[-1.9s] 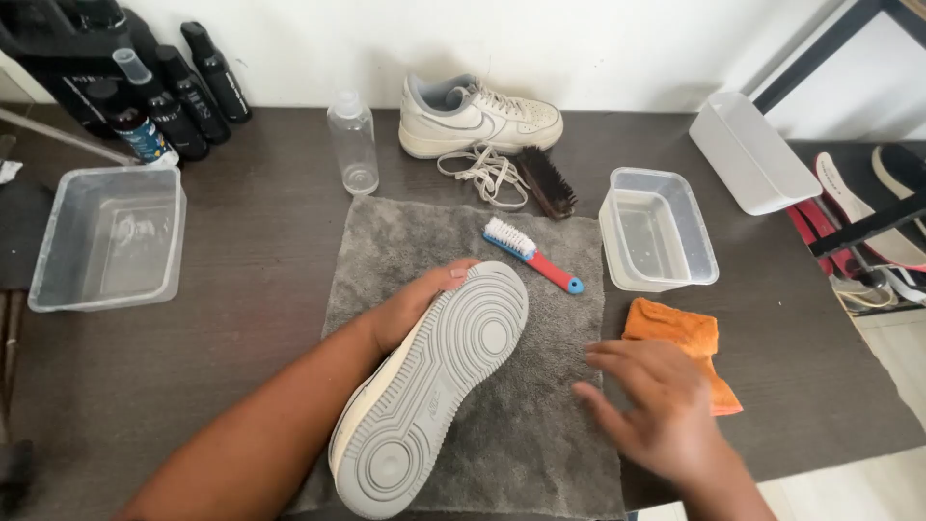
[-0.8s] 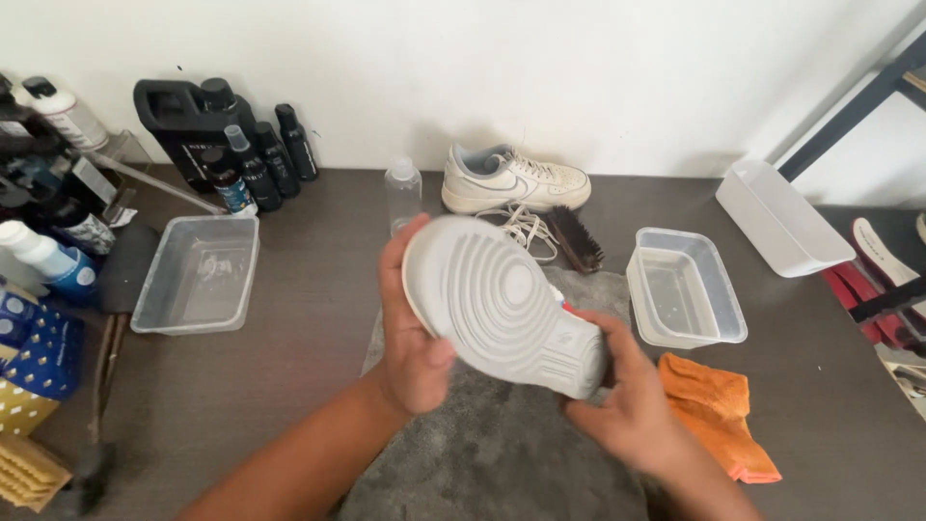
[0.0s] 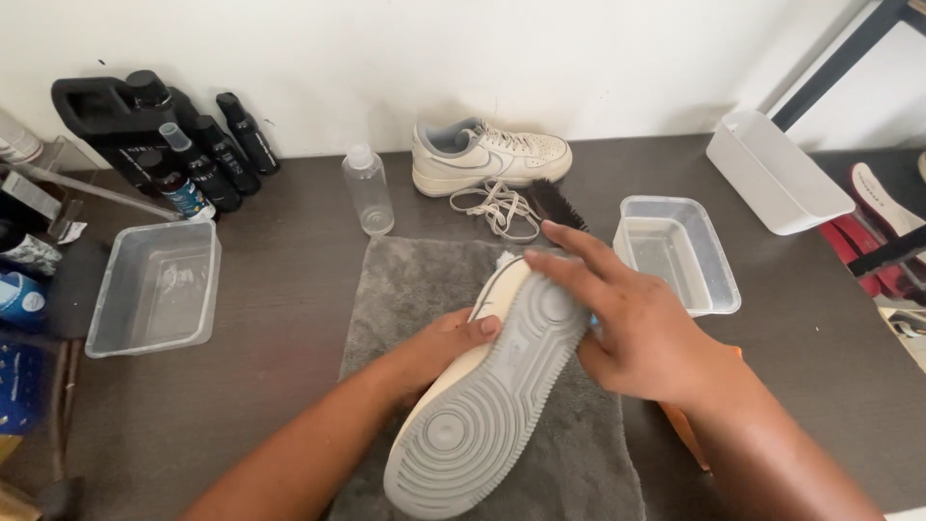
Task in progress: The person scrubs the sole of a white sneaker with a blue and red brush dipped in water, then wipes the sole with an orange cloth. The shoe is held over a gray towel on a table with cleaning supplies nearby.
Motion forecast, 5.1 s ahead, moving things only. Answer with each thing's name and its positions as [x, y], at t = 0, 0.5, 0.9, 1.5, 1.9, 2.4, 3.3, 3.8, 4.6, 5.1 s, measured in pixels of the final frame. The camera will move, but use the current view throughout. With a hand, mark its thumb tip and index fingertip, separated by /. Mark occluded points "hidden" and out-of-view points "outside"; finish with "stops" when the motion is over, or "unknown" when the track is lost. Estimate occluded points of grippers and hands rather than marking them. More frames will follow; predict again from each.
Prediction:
white sneaker with gray sole: [489, 384] [446, 334] [451, 337] [472, 350] [478, 362] [479, 351] stops
blue and red scrub brush: [505, 260] [539, 282] [540, 281] [593, 306] [732, 250] [720, 240] [682, 259] [677, 262] stops
left hand: [495, 320]/[507, 334] [413, 252]/[484, 273] [416, 260]/[470, 269] [460, 293]/[485, 284] [467, 315]/[482, 295] [463, 321]/[480, 300] [466, 318]/[483, 301] [467, 318]/[483, 301] [470, 318]/[487, 301] [460, 296]/[488, 302]
right hand: [603, 333]/[534, 258] [546, 303]/[558, 281] [544, 304]/[561, 285] [619, 332]/[607, 308] [736, 282]/[757, 247] [727, 262]/[729, 253] [694, 279]/[687, 266] [692, 279]/[684, 269] [690, 280]/[679, 271] [688, 281]/[676, 271]

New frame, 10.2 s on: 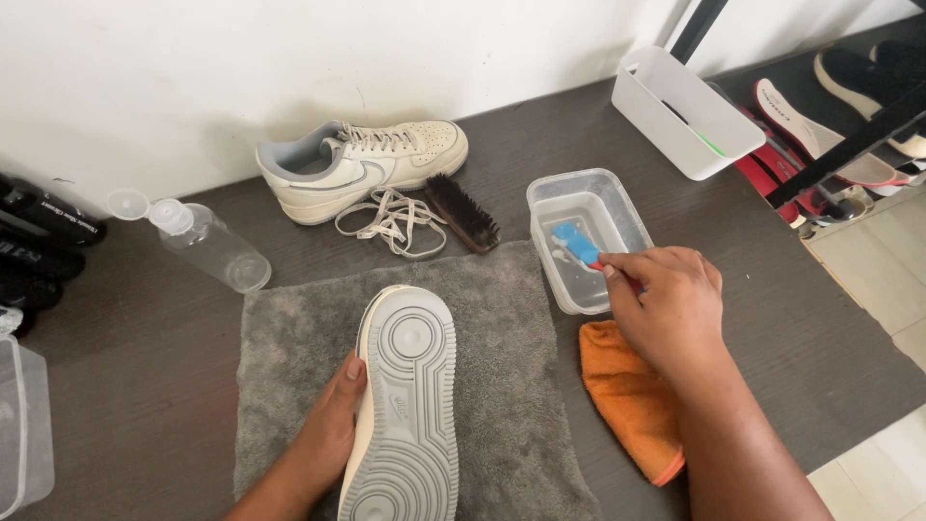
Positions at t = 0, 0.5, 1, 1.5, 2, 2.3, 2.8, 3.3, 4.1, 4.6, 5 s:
blue and red scrub brush: [595, 258] [595, 258] [595, 257] [596, 255] [618, 226] [620, 219] [646, 213] [649, 221] stops
right hand: [619, 269]/[600, 265] [619, 270]/[600, 265] [620, 271]/[600, 266] [618, 265]/[604, 259] [644, 246]/[633, 229] [654, 246]/[639, 224] [674, 249]/[677, 212] [661, 251]/[666, 228] stops

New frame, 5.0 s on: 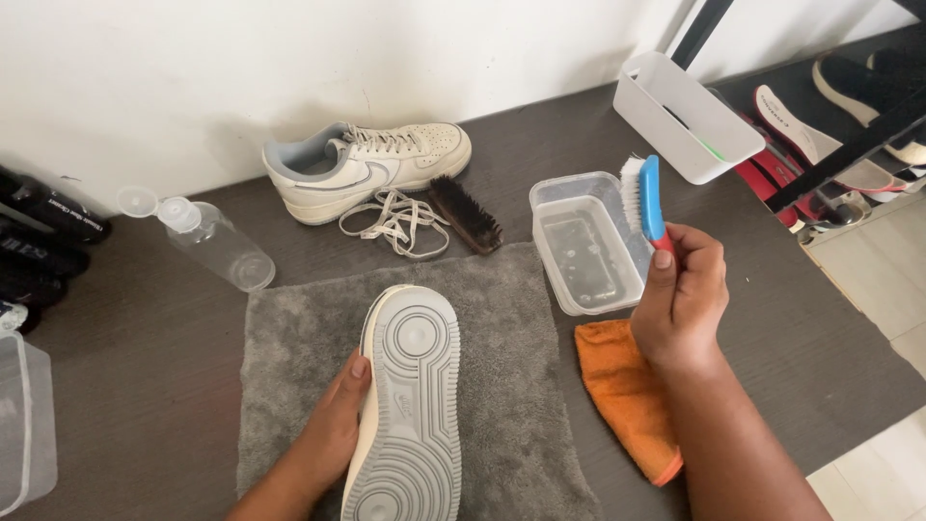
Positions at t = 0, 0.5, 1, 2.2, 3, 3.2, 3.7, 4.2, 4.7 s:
white sneaker with gray sole: [407, 414] [407, 414] [408, 415] [425, 404] [504, 287] [505, 288] [416, 364] [415, 399] [419, 399]
blue and red scrub brush: [653, 226] [639, 226] [642, 226] [640, 227] [675, 221] [668, 221] [638, 223] [638, 223] [649, 231]
left hand: [364, 355]/[406, 346] [364, 356]/[411, 348] [364, 356]/[409, 353] [402, 329]/[423, 303] [476, 232]/[491, 208] [474, 234]/[490, 208] [372, 292]/[408, 278] [370, 336]/[425, 335] [379, 340]/[417, 317]
right hand: [666, 254]/[670, 233] [650, 252]/[665, 222] [655, 254]/[688, 206] [651, 247]/[656, 217] [684, 246]/[734, 198] [677, 248]/[730, 200] [659, 251]/[653, 224] [664, 257]/[659, 226] [662, 256]/[708, 207]

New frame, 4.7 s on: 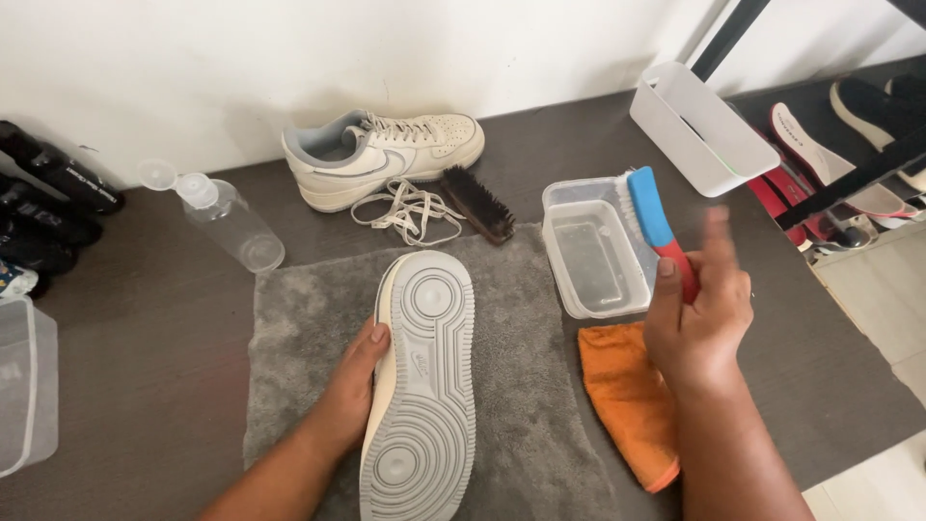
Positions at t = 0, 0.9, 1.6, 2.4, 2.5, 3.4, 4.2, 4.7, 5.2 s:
blue and red scrub brush: [660, 236] [658, 241] [636, 251] [643, 249] [654, 242] [688, 240] [661, 241] [676, 242] [645, 242]
right hand: [672, 262]/[721, 216] [669, 268]/[700, 227] [642, 271]/[690, 222] [653, 271]/[665, 283] [661, 267]/[677, 268] [704, 271]/[755, 260] [673, 267]/[694, 248] [689, 271]/[718, 246] [663, 268]/[666, 254]

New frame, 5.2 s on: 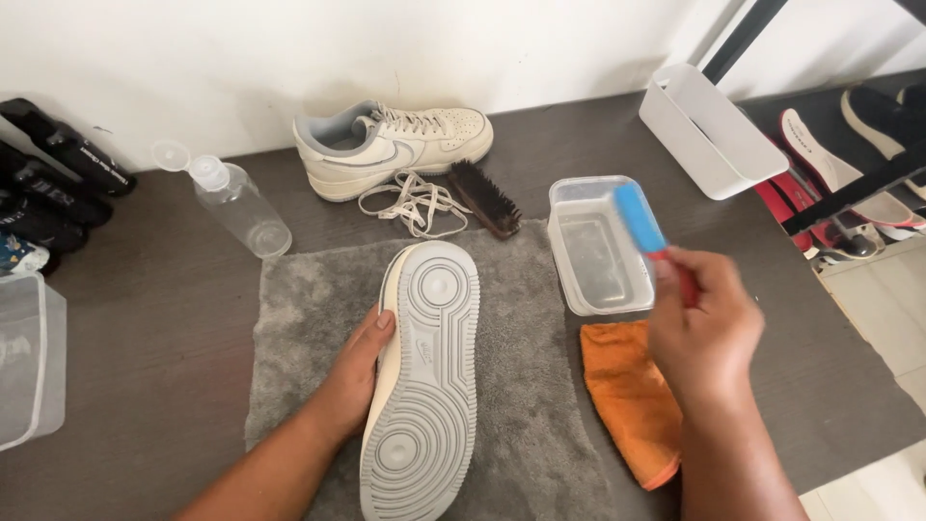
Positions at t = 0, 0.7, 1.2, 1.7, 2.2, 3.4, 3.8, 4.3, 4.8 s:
white sneaker with gray sole: [422, 378] [421, 379] [418, 377] [419, 379] [417, 381] [420, 422] [419, 439] [435, 452] [430, 467]
blue and red scrub brush: [651, 240] [687, 223] [678, 229] [650, 239] [718, 231] [650, 262] [606, 318] [565, 419] [498, 397]
left hand: [390, 313]/[427, 296] [390, 311]/[425, 293] [386, 312]/[425, 300] [386, 312]/[425, 300] [386, 312]/[421, 300] [406, 337]/[448, 356] [372, 358]/[435, 376] [381, 378]/[427, 395] [385, 442]/[429, 373]
right hand: [668, 267]/[671, 253] [706, 266]/[700, 250] [690, 261]/[700, 251] [675, 267]/[663, 261] [732, 287]/[738, 280] [668, 290]/[688, 256] [639, 333]/[637, 305] [566, 368]/[586, 378] [474, 343]/[516, 344]

